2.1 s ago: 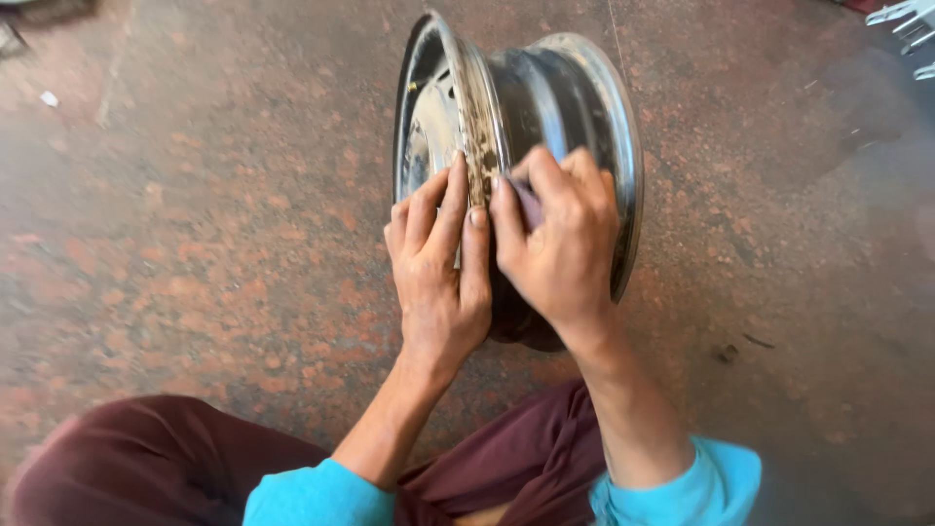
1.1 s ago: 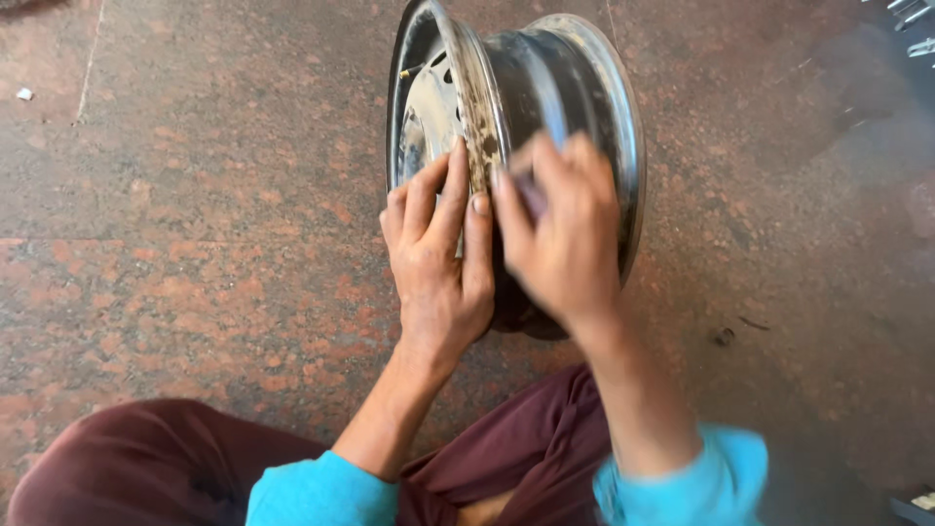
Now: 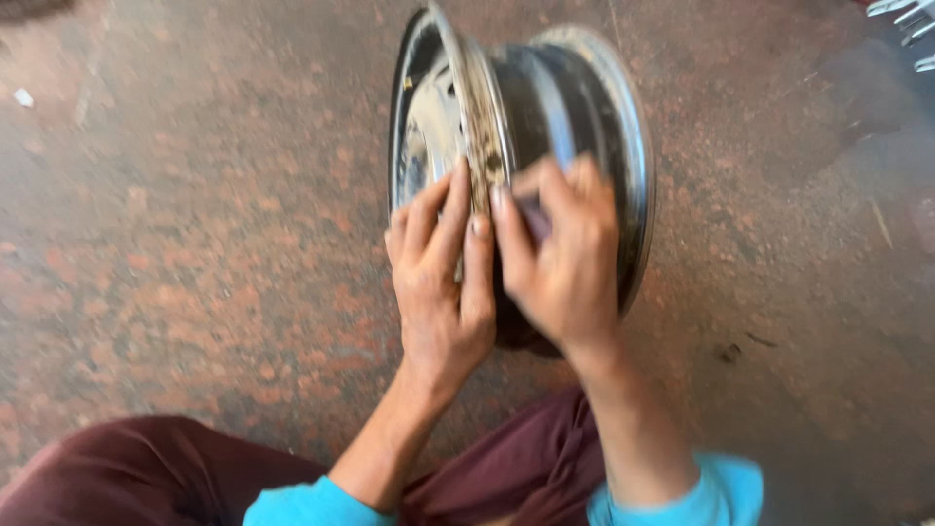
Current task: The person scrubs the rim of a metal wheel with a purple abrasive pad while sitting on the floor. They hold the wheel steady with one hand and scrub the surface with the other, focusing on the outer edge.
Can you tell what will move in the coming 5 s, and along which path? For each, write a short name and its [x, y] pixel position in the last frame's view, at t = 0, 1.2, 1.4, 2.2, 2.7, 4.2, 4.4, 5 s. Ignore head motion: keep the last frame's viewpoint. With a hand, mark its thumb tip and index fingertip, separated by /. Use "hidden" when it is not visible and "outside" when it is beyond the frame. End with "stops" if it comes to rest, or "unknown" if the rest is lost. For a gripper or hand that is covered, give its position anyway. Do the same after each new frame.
metal wheel rim: [520, 183] [517, 174] [517, 167] [518, 172] [516, 164] [520, 169] [525, 172] [517, 184]
purple abrasive pad: [533, 218] [510, 100] [523, 177] [503, 134] [507, 178] [529, 211] [516, 120] [629, 57]
left hand: [477, 220]/[459, 158] [464, 187]/[444, 129] [462, 200]/[443, 142] [457, 210]/[439, 154] [457, 209]/[442, 156] [472, 219]/[451, 158] [473, 218]/[452, 159] [485, 322]/[458, 283]
right hand: [497, 188]/[511, 201] [485, 86]/[503, 101] [492, 154]/[506, 167] [477, 131]/[493, 146] [472, 138]/[488, 161] [498, 180]/[515, 183] [490, 92]/[506, 110] [656, 26]/[629, 32]

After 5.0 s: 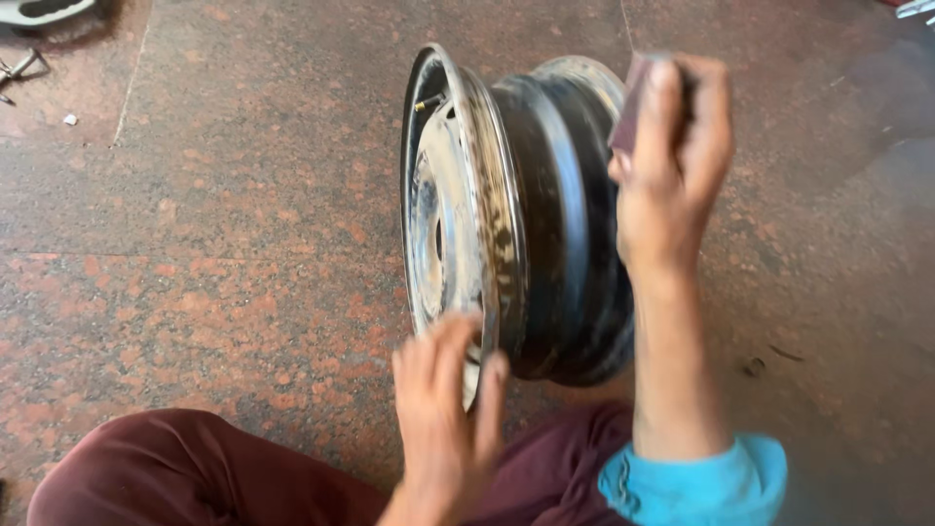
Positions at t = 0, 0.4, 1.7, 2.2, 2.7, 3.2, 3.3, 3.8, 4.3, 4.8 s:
metal wheel rim: [526, 219] [518, 241] [537, 297] [529, 282] [530, 292] [534, 288] [537, 293] [533, 283] [533, 293] [541, 291]
purple abrasive pad: [634, 105] [631, 139] [537, 261] [553, 222] [548, 247] [544, 203] [542, 225] [544, 216] [536, 234] [535, 222]
left hand: [492, 353]/[467, 314] [479, 425]/[474, 411] [487, 292]/[473, 229] [493, 287]/[480, 227] [488, 284]/[477, 225] [492, 288]/[479, 230] [493, 285]/[480, 226] [492, 279]/[478, 224] [490, 272]/[474, 214] [483, 289]/[472, 230]
right hand: [660, 78]/[634, 81] [633, 162]/[627, 127] [517, 263]/[525, 250] [528, 220]/[551, 229] [527, 244]/[548, 251] [524, 196]/[550, 206] [520, 217]/[551, 229] [524, 212]/[546, 220] [515, 225]/[541, 211] [514, 215]/[539, 233]

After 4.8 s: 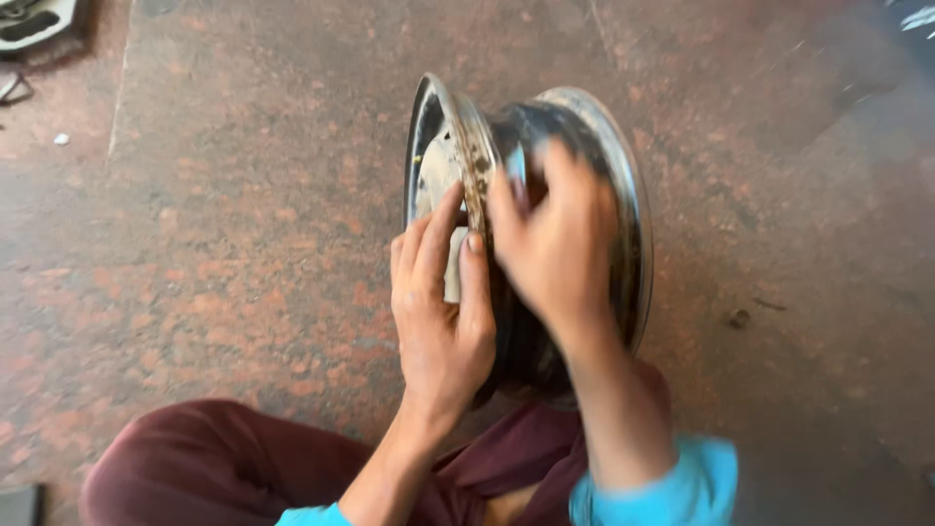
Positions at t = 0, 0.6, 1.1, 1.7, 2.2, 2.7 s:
purple abrasive pad: [517, 175] [497, 207] [493, 139] [500, 151] [499, 170] [499, 158]
left hand: [472, 245]/[455, 189] [438, 195]/[420, 144] [442, 169]/[424, 104] [440, 173]/[425, 105] [451, 180]/[435, 113] [450, 197]/[434, 128]
right hand: [496, 170]/[522, 185] [480, 202]/[505, 182] [472, 137]/[495, 146] [482, 142]/[505, 161] [482, 166]/[510, 177] [480, 160]/[510, 175]

